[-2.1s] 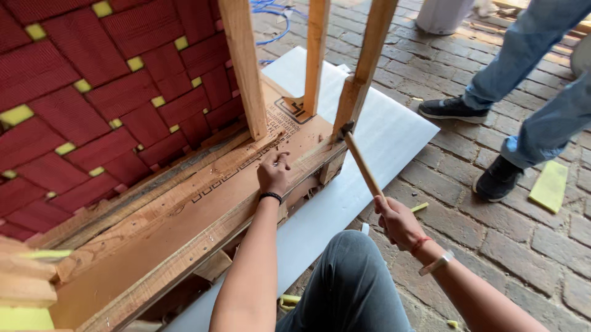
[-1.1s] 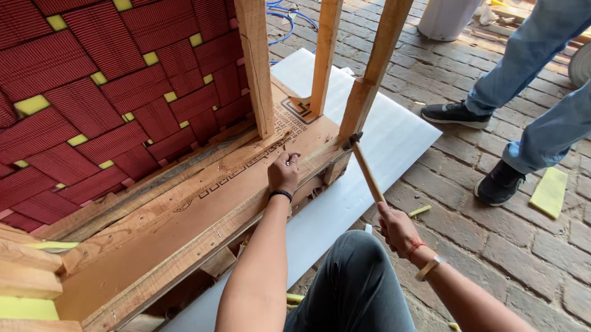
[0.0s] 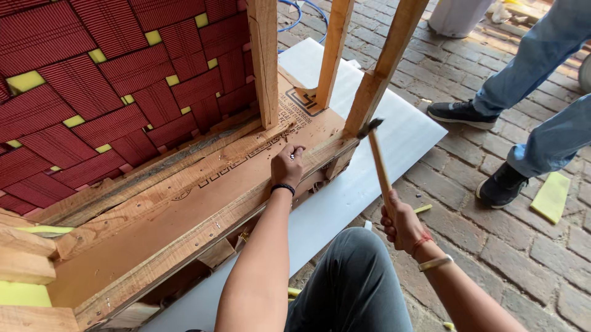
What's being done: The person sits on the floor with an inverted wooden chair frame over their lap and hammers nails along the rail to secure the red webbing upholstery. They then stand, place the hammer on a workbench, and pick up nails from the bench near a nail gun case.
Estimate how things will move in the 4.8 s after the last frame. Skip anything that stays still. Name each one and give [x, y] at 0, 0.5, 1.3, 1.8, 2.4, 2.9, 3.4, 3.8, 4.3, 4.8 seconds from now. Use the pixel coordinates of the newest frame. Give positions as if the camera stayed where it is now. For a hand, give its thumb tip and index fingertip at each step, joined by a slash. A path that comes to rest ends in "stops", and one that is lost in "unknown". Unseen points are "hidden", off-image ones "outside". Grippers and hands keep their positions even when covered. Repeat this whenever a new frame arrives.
wooden-handled hammer: [381, 169] [354, 180] [476, 98] [433, 99] [480, 94] [444, 117] [376, 185] [344, 199] [332, 194] [271, 202]
handful of long nails: [293, 155] [293, 154] [291, 154] [290, 154] [291, 155] [290, 157] [286, 155] [250, 239] [232, 285] [202, 309]
left hand: [300, 146]/[303, 147] [299, 147]/[301, 148] [298, 147]/[300, 147] [296, 148]/[299, 148] [298, 148]/[300, 147] [296, 148]/[299, 148] [296, 147]/[300, 147] [246, 222]/[249, 219] [221, 272]/[220, 271] [195, 295]/[202, 297]
right hand: [390, 191]/[384, 213] [370, 206]/[373, 225] [469, 161]/[433, 172] [446, 158]/[416, 173] [474, 153]/[438, 167] [456, 164]/[426, 182] [390, 208]/[386, 234] [343, 231]/[355, 244] [331, 225]/[344, 241] [285, 240]/[284, 248]

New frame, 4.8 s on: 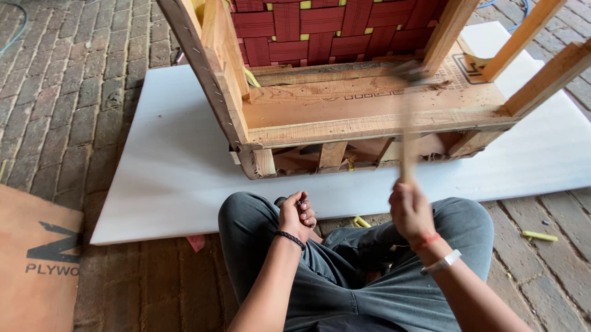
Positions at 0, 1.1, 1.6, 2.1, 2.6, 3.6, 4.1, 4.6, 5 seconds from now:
wooden-handled hammer: [406, 143] [400, 159] outside outside outside hidden hidden hidden hidden
handful of long nails: [301, 205] [272, 156] hidden hidden hidden hidden hidden hidden hidden
left hand: [300, 192]/[304, 196] [273, 139]/[278, 147] [306, 75]/[294, 88] [387, 110]/[381, 114] [537, 160]/[525, 165] unknown
right hand: [403, 180]/[394, 189] [384, 202]/[388, 209] outside outside outside unknown

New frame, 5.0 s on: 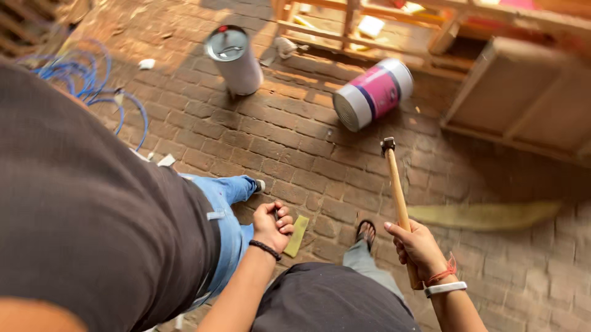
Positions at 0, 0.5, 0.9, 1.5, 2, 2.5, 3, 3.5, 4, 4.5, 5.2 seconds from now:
wooden-handled hammer: [399, 201] [305, 70] [226, 8] outside outside outside outside outside outside stops
handful of long nails: [276, 215] [225, 161] [159, 98] [76, 56] [27, 63] outside outside outside outside outside outside
left hand: [275, 203]/[277, 206] [214, 153]/[220, 150] [150, 92]/[155, 91] [51, 54]/[60, 52] [9, 70]/[12, 62] outside outside outside outside outside outside
right hand: [387, 227]/[395, 234] [319, 104]/[328, 107] [248, 42]/[254, 47] outside outside outside outside outside outside outside outside

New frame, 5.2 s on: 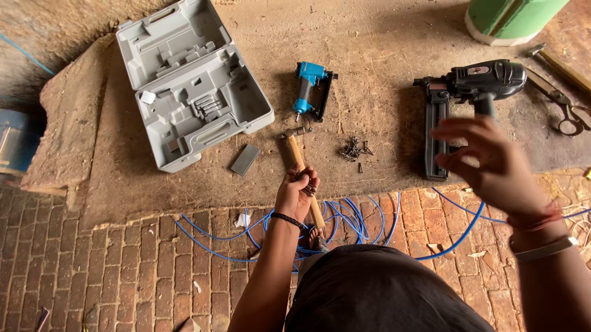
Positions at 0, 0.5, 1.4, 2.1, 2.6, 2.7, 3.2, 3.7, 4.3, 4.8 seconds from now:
handful of long nails: [307, 186] [318, 196] [411, 207] [408, 216] [406, 221] [413, 213] [413, 213] [379, 171] [370, 113] [370, 113]
blue air hose: [346, 221] [374, 269] [338, 242] [360, 203] [369, 190] [377, 189] [198, 248] stops
large black nail gun: [469, 97] [469, 97] [469, 97] [469, 97] [469, 97] [469, 97] [469, 97] [465, 68] [434, 67] [369, 71]
grey plastic tool case: [192, 81] [192, 81] [192, 81] [192, 81] [192, 81] [192, 81] [192, 81] [192, 81] [192, 81] [176, 78]
left hand: [306, 176]/[300, 165] [310, 181]/[315, 184] [371, 198]/[377, 199] [381, 210]/[384, 213] [394, 225]/[386, 225] [398, 214]/[391, 213] [380, 201]/[381, 196] [353, 161]/[351, 162] [322, 158]/[319, 155] [208, 154]/[195, 147]
right hand: [437, 158]/[431, 135] [464, 221]/[481, 214] [456, 209]/[445, 223] [514, 136]/[493, 139] [545, 100]/[544, 102] [559, 94]/[558, 94] [476, 130]/[484, 120] [449, 108]/[460, 98] [426, 59]/[426, 67] [396, 66]/[382, 68]

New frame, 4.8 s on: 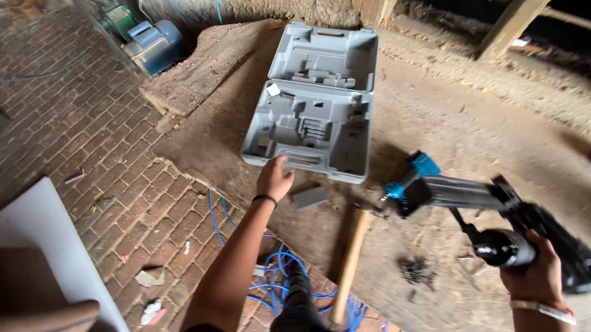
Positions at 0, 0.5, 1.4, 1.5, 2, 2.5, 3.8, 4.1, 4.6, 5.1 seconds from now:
large black nail gun: [503, 226] [344, 139] [338, 142] stops
grey plastic tool case: [316, 101] [316, 101] [325, 115] stops
long grey strip of brad nails: [309, 197] [309, 197] [309, 197] [309, 197] [308, 217] [282, 170] [293, 173] [292, 175] [293, 179] [293, 180]
short silver strip of brad nails: [273, 89] [273, 89] hidden hidden hidden hidden [285, 146] [279, 162] stops
left hand: [290, 172]/[284, 159] [294, 197]/[293, 186] [291, 121]/[301, 118] [294, 122]/[300, 123] [283, 109]/[282, 107] [289, 120]/[283, 116] [286, 143]/[288, 138] [298, 120]/[304, 116] [300, 121]/[303, 118] [276, 134]/[283, 127]
right hand: [530, 234]/[512, 223] [367, 148]/[363, 150] [342, 167]/[342, 179] [341, 169]/[341, 181] [312, 250]/[306, 224] [279, 178]/[289, 174] [297, 184]/[296, 185] [297, 183]/[296, 185] [299, 183]/[298, 182] [302, 180]/[302, 175]

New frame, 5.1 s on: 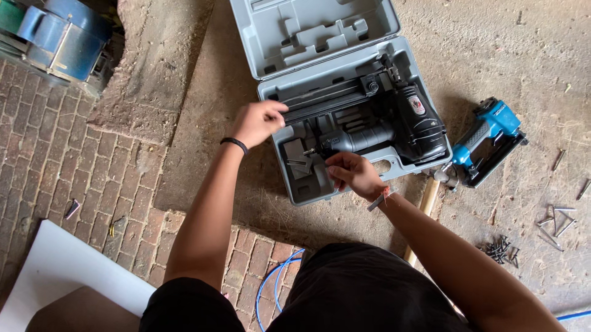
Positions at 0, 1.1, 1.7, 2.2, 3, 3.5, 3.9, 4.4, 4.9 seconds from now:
grey plastic tool case: [337, 81] [326, 63] [351, 101] [353, 96] [346, 94] [347, 94] [344, 103] stops
long grey strip of brad nails: [321, 175] [315, 163] hidden hidden hidden hidden hidden hidden hidden
left hand: [280, 122]/[285, 109] [245, 18]/[229, 3] [240, 154]/[235, 144] [321, 174]/[267, 163] [284, 157]/[261, 149] [279, 180]/[274, 171] [288, 177]/[285, 179] [351, 214]/[356, 207] [387, 241]/[389, 233]
right hand: [332, 171]/[328, 162] [350, 150]/[357, 140] [451, 190]/[448, 190] [412, 148]/[447, 131] [423, 134]/[436, 138] [413, 162]/[418, 157] [406, 168]/[407, 172] [424, 248]/[423, 241] [443, 288]/[442, 278]

